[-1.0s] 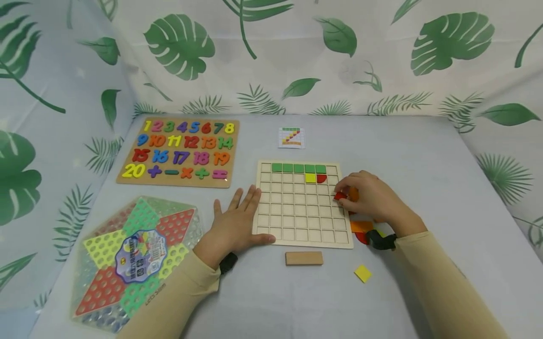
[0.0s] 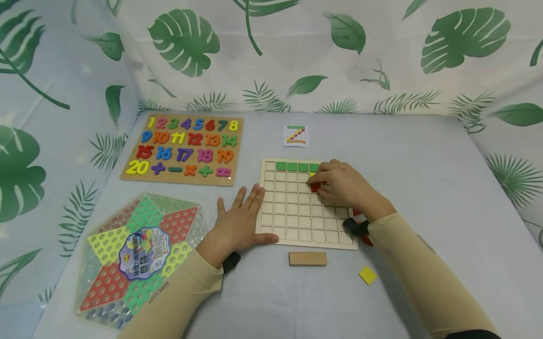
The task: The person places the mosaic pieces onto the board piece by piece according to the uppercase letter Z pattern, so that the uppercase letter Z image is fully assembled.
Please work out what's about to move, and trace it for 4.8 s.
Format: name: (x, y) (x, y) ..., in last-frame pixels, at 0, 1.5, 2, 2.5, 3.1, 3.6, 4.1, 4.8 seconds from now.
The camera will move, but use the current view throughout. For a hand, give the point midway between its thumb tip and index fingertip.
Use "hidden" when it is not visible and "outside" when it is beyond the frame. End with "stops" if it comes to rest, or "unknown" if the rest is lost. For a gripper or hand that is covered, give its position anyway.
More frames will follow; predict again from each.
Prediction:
yellow square tile: hidden (374, 197) (373, 198) (372, 197) (347, 190) (310, 187) (303, 187) (304, 186)
right hand: (322, 187) (389, 211) (382, 199) (380, 199) (356, 192) (318, 188) (311, 189) (340, 194)

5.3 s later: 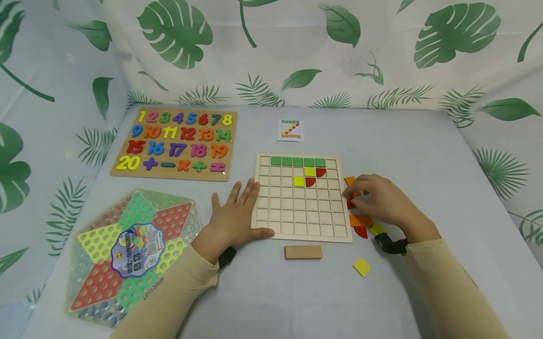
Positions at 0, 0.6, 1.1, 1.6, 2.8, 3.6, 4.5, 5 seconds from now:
red quarter-circle tile: (350, 204) (353, 203) (354, 202) (355, 208) (352, 204) (352, 201) (303, 192) (298, 192)
right hand: (356, 200) (362, 206) (360, 206) (364, 208) (359, 208) (357, 205) (310, 194) (307, 194)

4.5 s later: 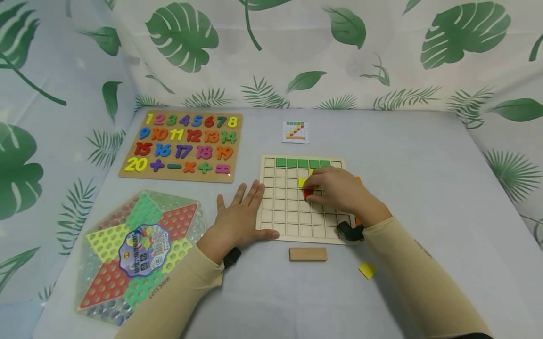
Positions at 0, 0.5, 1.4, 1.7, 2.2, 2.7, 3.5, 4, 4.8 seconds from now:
yellow square tile: (384, 233) (384, 233) (384, 233) (384, 233) (385, 232) (380, 224) (305, 195) (291, 192) (293, 193)
right hand: (315, 196) (312, 196) (361, 215) (384, 229) (393, 235) (387, 227) (315, 198) (299, 194) (310, 199)

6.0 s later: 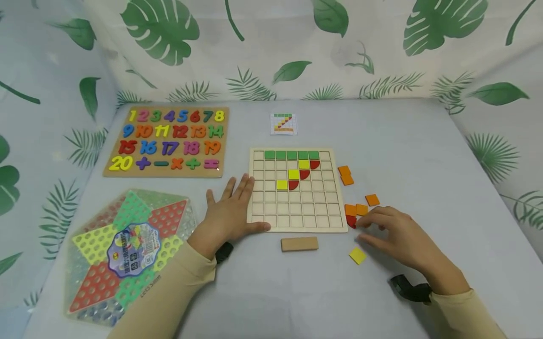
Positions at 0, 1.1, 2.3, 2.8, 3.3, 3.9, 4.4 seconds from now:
red quarter-circle tile: (351, 221) (354, 222) (299, 196) (284, 194) stops
right hand: (365, 233) (360, 224) (304, 200) (289, 198) (286, 198) (326, 211) (356, 237)

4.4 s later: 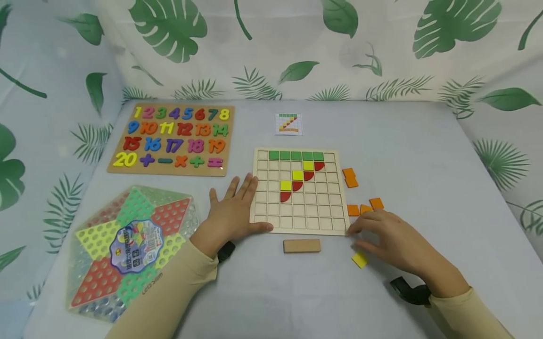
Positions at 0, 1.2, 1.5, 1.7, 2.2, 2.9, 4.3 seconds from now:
yellow square tile: (360, 259) (357, 258) (355, 256) (349, 247) (307, 210) (273, 196) (274, 197)
rectangular wooden block: (302, 246) (302, 246) (302, 246) (302, 246) (302, 246) (290, 245) (290, 246)
right hand: (360, 240) (364, 260) (362, 258) (356, 249) (315, 212) (282, 197) (300, 195)

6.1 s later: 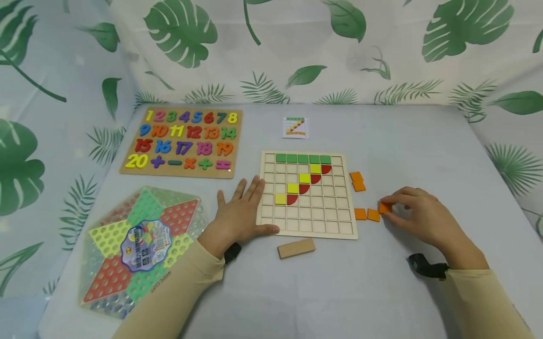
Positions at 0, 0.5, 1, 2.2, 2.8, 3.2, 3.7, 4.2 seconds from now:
orange square tile: (385, 207) (331, 206) (289, 207) (281, 210) stops
orange square tile: (373, 215) (373, 215) (373, 215) (373, 215) (374, 215) (374, 215) (375, 216) (351, 208)
right hand: (390, 210) (339, 208) (295, 209) (289, 211) (343, 208) (374, 218) (382, 219) (358, 210)

